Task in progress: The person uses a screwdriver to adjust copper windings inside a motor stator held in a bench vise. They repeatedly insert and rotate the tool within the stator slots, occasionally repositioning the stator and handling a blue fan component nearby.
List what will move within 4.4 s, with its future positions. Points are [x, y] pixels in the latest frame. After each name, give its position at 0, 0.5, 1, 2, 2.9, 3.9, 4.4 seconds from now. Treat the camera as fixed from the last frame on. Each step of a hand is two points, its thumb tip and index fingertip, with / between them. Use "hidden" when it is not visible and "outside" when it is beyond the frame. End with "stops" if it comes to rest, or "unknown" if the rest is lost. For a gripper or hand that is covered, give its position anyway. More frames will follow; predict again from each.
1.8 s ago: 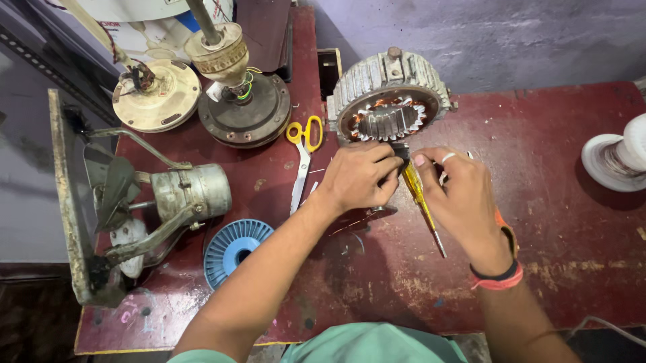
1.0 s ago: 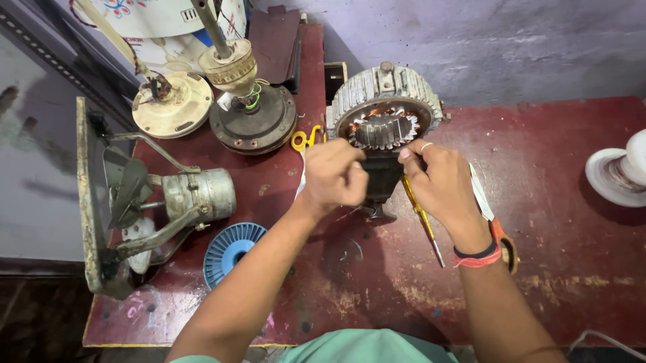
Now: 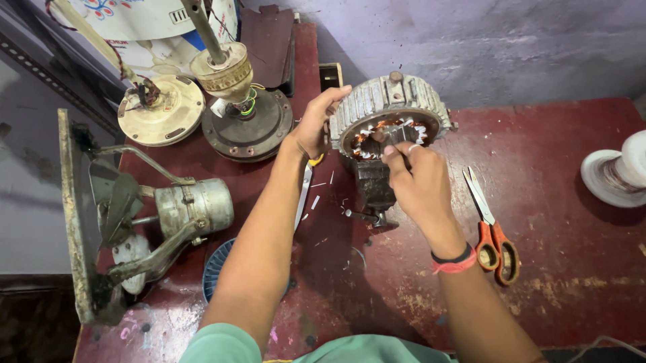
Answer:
thin copper wire: [387, 147] [364, 199] [358, 199] [353, 194] [352, 201] [358, 208] [361, 206]
right hand: [389, 147]/[386, 161] [400, 159]/[395, 163] [394, 155]/[391, 162] [369, 168]/[378, 163] [378, 163]/[382, 162] [391, 163]/[393, 164] [393, 158]/[393, 161]

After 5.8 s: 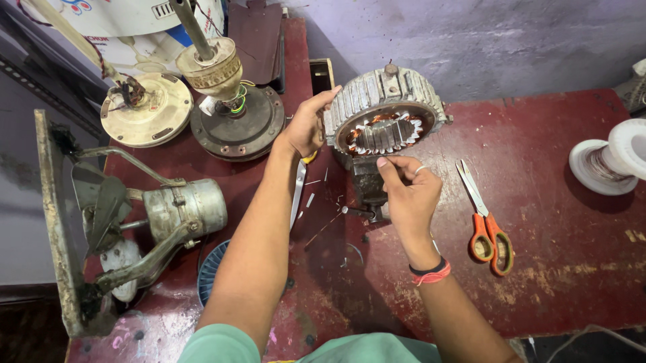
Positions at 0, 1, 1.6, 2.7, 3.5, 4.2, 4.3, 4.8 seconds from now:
right hand: [384, 161]/[383, 161] [397, 153]/[397, 155] [394, 152]/[395, 159] [376, 162]/[381, 150] [377, 157]/[376, 147] [381, 160]/[381, 151] [382, 161]/[382, 152] [385, 166]/[386, 156]

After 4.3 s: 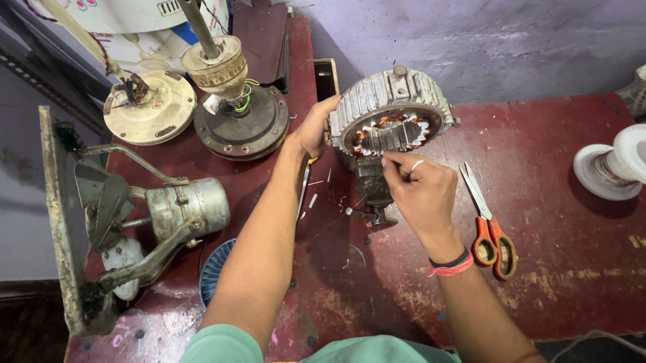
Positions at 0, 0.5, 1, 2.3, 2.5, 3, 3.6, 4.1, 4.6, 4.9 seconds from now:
right hand: [387, 162]/[388, 152] [390, 167]/[392, 156] [389, 162]/[393, 153] [385, 163]/[389, 154] [384, 163]/[387, 155] [382, 163]/[385, 155] [395, 163]/[400, 157] [404, 171]/[409, 170] [405, 178]/[413, 183] [401, 172]/[430, 164]

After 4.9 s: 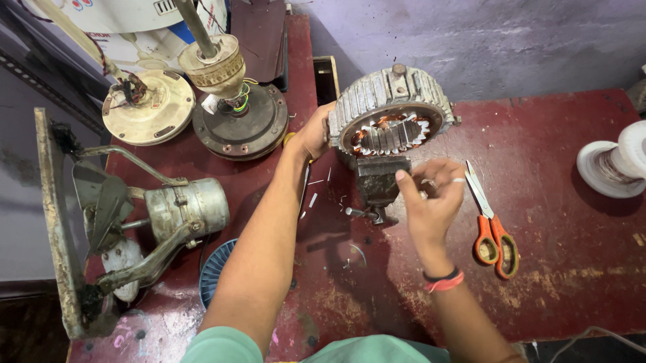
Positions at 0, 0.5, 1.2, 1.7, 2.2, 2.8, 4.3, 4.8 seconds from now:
left hand: [345, 102]/[363, 105] [342, 105]/[359, 106] [335, 99]/[350, 105] [361, 169]/[361, 115] [388, 157]/[380, 126] [382, 160]/[379, 133] [385, 159]/[376, 128] [387, 160]/[378, 124]
right hand: [401, 172]/[431, 163] [395, 157]/[410, 108] [397, 158]/[404, 109] [396, 156]/[396, 122] [392, 156]/[391, 127] [394, 158]/[395, 122] [410, 194]/[406, 193] [372, 248]/[369, 247]

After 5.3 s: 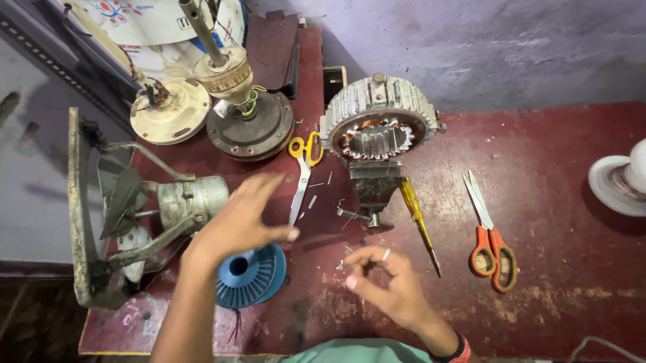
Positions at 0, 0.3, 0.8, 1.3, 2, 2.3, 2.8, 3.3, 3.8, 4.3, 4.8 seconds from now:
blue plastic wire spool: [245, 271] [253, 266] [255, 203] [205, 181] [228, 180] [277, 177] [211, 181] [240, 224] [254, 240] [238, 239] [238, 239]
left hand: [293, 238]/[280, 174] [267, 321]/[243, 221] [244, 235]/[221, 188] [177, 209]/[183, 152] [188, 209]/[206, 152] [227, 220]/[255, 158] [156, 210]/[189, 156] [253, 258]/[223, 186] [282, 279]/[243, 202] [378, 184]/[388, 166] [379, 184]/[391, 165]
right hand: [350, 281]/[347, 265] [305, 283]/[293, 244] [335, 252]/[336, 249] [457, 223]/[458, 225] [430, 245]/[434, 204] [320, 246]/[327, 194] [501, 198]/[489, 217] [527, 316]/[536, 303] [376, 339]/[379, 323] [393, 181]/[404, 169] [399, 186]/[403, 182]

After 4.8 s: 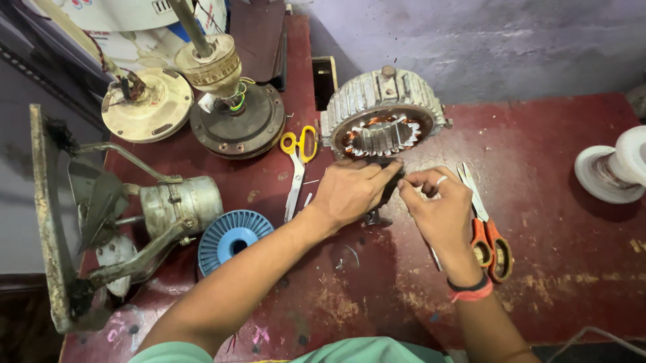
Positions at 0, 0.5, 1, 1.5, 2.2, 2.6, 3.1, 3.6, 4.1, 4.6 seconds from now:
left hand: [385, 182]/[398, 162] [384, 178]/[391, 164] [377, 184]/[394, 166] [373, 184]/[396, 166] [371, 187]/[388, 177] [343, 174]/[352, 169] [342, 173]/[352, 166] [374, 186]/[391, 171] [383, 189]/[398, 169] [389, 185]/[397, 169]
right hand: [405, 184]/[409, 179] [408, 256]/[410, 252] [371, 229]/[367, 227] [371, 245]/[365, 247] [403, 255]/[386, 246] [371, 234]/[376, 248] [349, 238]/[336, 229] [396, 348]/[379, 331] [399, 195]/[412, 180] [408, 211]/[410, 202]

